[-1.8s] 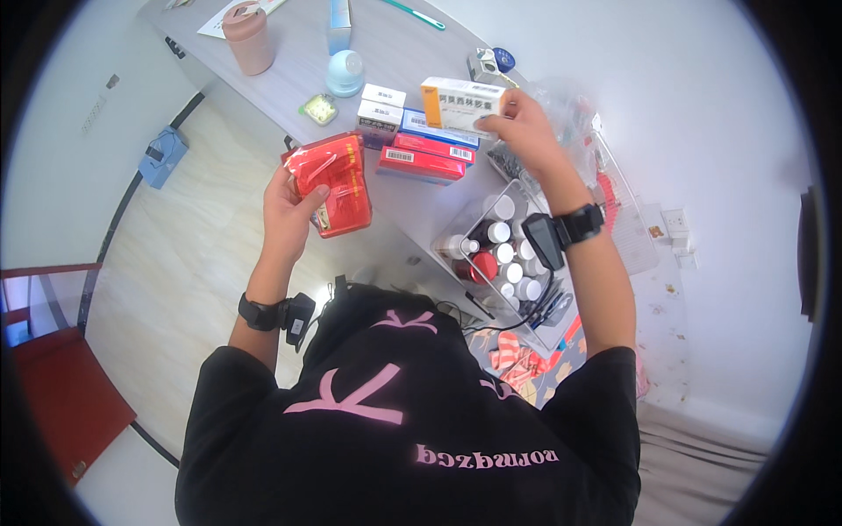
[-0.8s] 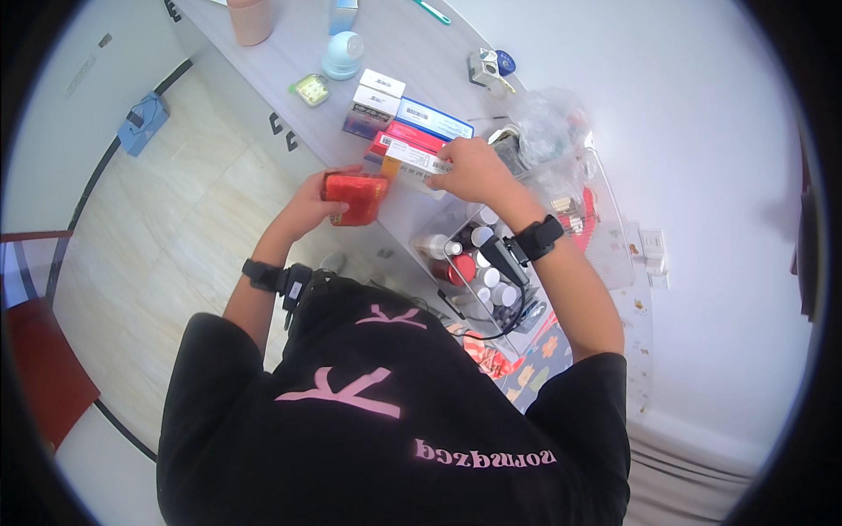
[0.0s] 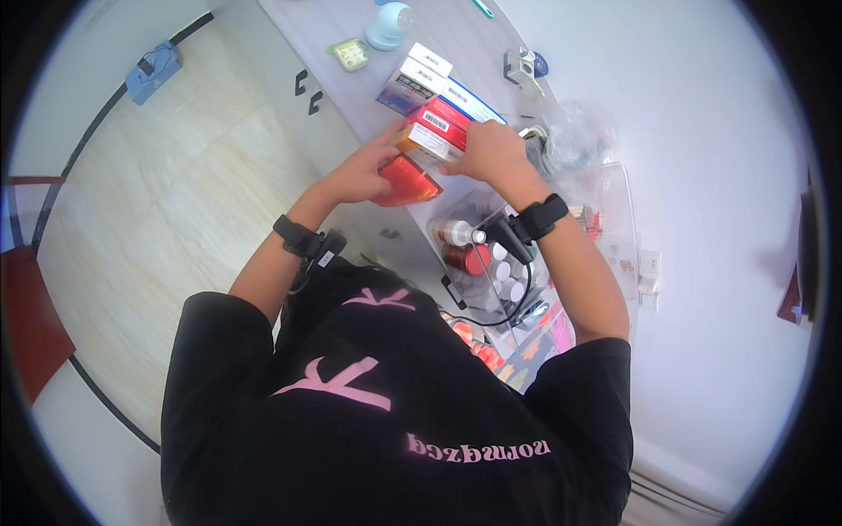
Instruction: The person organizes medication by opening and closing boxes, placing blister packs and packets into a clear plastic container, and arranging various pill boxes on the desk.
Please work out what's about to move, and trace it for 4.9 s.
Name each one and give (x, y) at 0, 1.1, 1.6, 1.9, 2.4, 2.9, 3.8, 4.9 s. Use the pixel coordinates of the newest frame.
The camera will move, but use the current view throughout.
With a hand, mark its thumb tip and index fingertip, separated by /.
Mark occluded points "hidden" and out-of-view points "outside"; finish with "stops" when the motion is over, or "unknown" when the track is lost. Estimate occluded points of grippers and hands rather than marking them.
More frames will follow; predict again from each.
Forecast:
red medicated patch pouch: (407, 183) (353, 86) (393, 90) (418, 129) (489, 197) (490, 220) (480, 235) (167, 291)
red and blue foil wrapper: hidden hidden (563, 274) (563, 274) (563, 274) (562, 285) (582, 318) (410, 375)
left hand: (385, 185)/(410, 171) (337, 84)/(332, 49) (388, 75)/(389, 41) (413, 102)/(420, 91) (494, 190)/(499, 160) (493, 223)/(493, 199) (483, 240)/(482, 209) (158, 297)/(148, 268)
right hand: (447, 174)/(477, 147) (546, 256)/(556, 239) (574, 367)/(576, 362) (535, 341)/(536, 337) (544, 292)/(550, 298) (543, 280)/(551, 287) (558, 305)/(563, 308) (415, 330)/(443, 322)

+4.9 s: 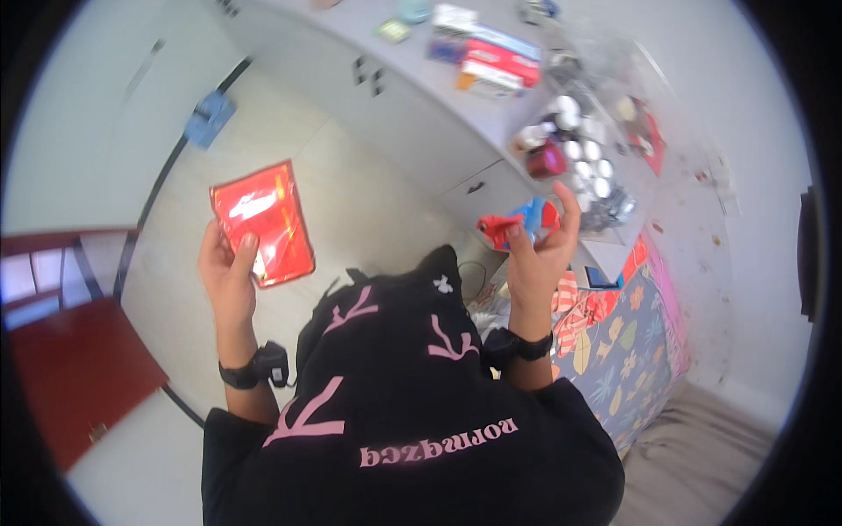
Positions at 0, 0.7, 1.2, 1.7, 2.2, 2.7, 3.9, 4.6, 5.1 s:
red medicated patch pouch: (263, 225) (138, 269) (85, 314) (54, 329) (41, 313) (21, 288) (27, 270) stops
red and blue foil wrapper: (518, 225) (130, 214) (68, 264) (44, 294) (39, 273) (29, 243) (55, 212) stops
left hand: (254, 228)/(244, 206) (135, 275)/(129, 268) (87, 319)/(85, 317) (56, 324)/(56, 329) (43, 313)/(43, 313) (24, 289)/(23, 289) (27, 271)/(26, 271) stops
right hand: (515, 221)/(539, 206) (158, 207)/(155, 209) (78, 257)/(78, 255) (51, 288)/(52, 288) (44, 268)/(44, 268) (32, 242)/(33, 242) (59, 218)/(60, 216) (65, 218)/(68, 211) (64, 225)/(67, 220)

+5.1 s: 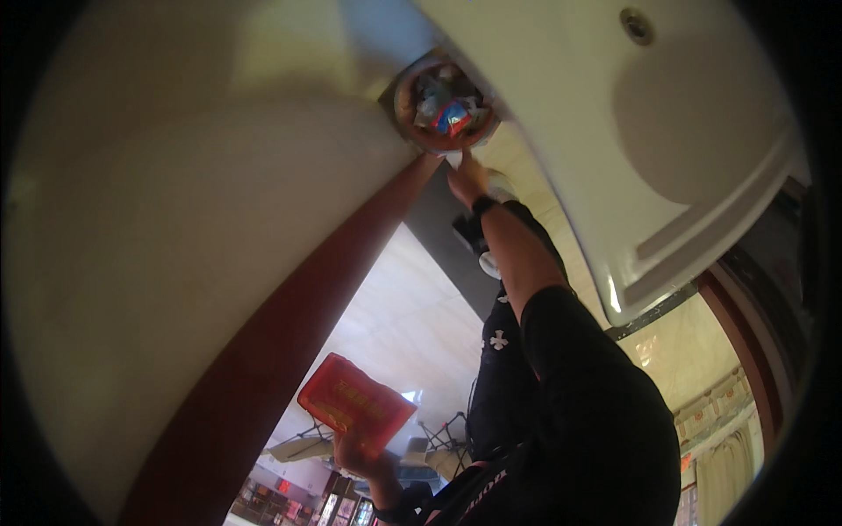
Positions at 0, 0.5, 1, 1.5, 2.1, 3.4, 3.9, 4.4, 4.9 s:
red medicated patch pouch: (357, 404) (456, 454) outside hidden (719, 468) (737, 445) (761, 429) hidden hidden
left hand: (357, 427)/(352, 413) (437, 445)/(437, 446) unknown
right hand: (447, 169)/(455, 153) (505, 437)/(489, 419) (674, 519)/(694, 501) unknown

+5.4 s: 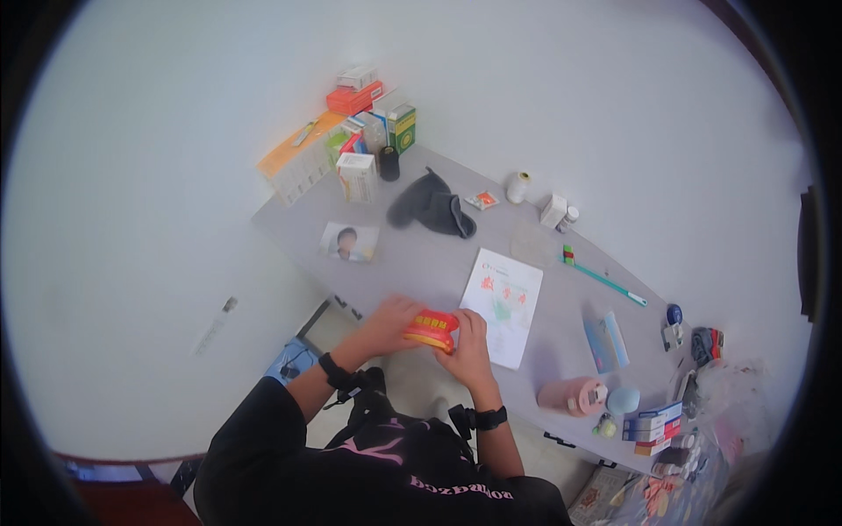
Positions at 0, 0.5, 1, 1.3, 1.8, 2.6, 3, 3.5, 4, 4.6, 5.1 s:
red medicated patch pouch: (429, 329) (407, 283) stops
green and yellow medicine box: (400, 126) (400, 126) (406, 122) (410, 137) (412, 230) (455, 310) (449, 304) (447, 308) stops
left hand: (417, 346)/(423, 306) (386, 301)/(392, 283) (308, 276)/(308, 263) (317, 254)/(319, 241) (410, 248)/(404, 212) (452, 319)/(442, 283) (441, 309)/(426, 288) (430, 295)/(430, 285) (425, 292)/(424, 286) (421, 282)/(426, 289) (424, 293)/(429, 283)
right hand: (436, 347)/(455, 312) (405, 164)/(418, 134) (403, 132)/(413, 123) (415, 136)/(420, 134) (386, 258)/(387, 240) (475, 327)/(485, 317) (470, 313)/(477, 311) (468, 312)/(477, 305) (465, 305)/(472, 294) stops

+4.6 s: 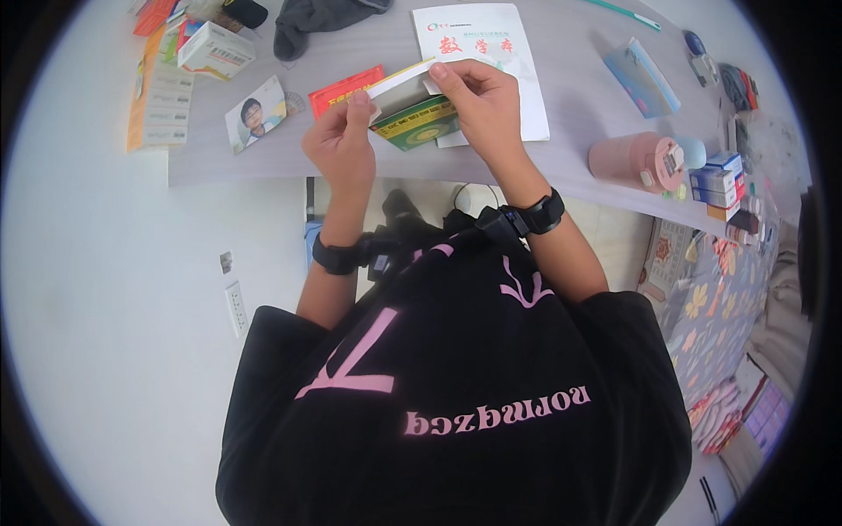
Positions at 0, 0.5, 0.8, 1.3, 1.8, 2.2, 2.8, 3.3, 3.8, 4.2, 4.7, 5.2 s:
green and yellow medicine box: (412, 112) (414, 111) (414, 110) (415, 112) (409, 114) (413, 114) (423, 120) (418, 118) (412, 123) (412, 122) (388, 131) (349, 127)
left hand: (353, 97)/(368, 100) (369, 107)/(366, 91) (369, 106)/(368, 92) (371, 106)/(372, 95) (392, 126)/(387, 115) (391, 117)/(382, 112) (392, 123)/(386, 116) (388, 120)/(380, 109) (415, 140)/(398, 130) (409, 148)/(391, 142) (422, 156)/(405, 147) (379, 148)/(354, 117)
right hand: (432, 72)/(431, 74) (436, 81)/(428, 65) (439, 86)/(432, 71) (439, 91)/(435, 78) (442, 95)/(435, 84) (434, 92)/(433, 79) (443, 105)/(437, 91) (442, 103)/(437, 90) (454, 130)/(448, 118) (461, 130)/(458, 120) (433, 148)/(420, 141) (410, 138)/(403, 97)

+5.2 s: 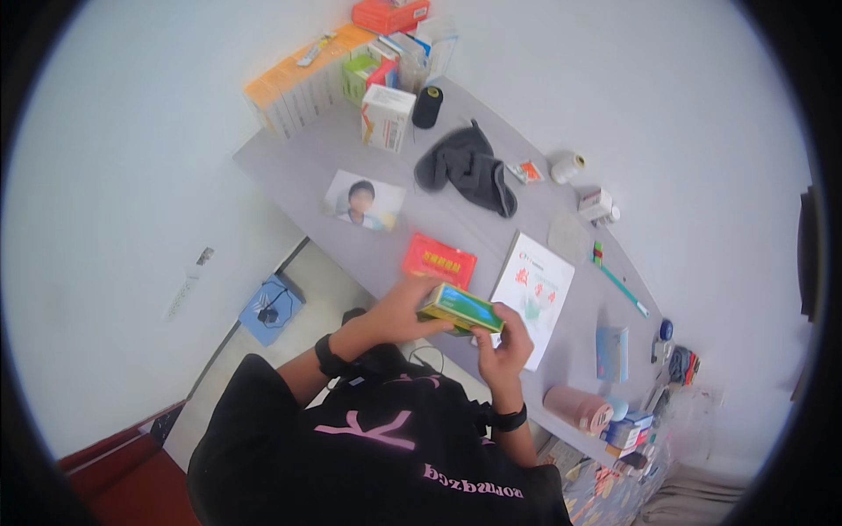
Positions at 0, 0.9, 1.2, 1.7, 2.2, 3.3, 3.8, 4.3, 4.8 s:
green and yellow medicine box: (462, 310) (303, 153) (304, 146) stops
white and blue granule box: (432, 50) (437, 50) (446, 46) (462, 156) (460, 217) (459, 219) (457, 222) (451, 232) (460, 218)
left hand: (445, 320)/(445, 286) (315, 190)/(301, 170) (275, 208)/(258, 183) (422, 214)/(428, 161) (430, 225)/(430, 199) (443, 180)/(444, 178) (455, 174)/(462, 169) (448, 189)/(457, 187) (451, 185)/(461, 183)
right hand: (469, 329)/(488, 303) (448, 76)/(445, 55) (460, 58)/(465, 56) (471, 191)/(470, 188) (487, 244)/(511, 226) (483, 219)/(490, 214) (481, 210)/(499, 212) (483, 213)/(489, 205) (495, 204)/(496, 204)

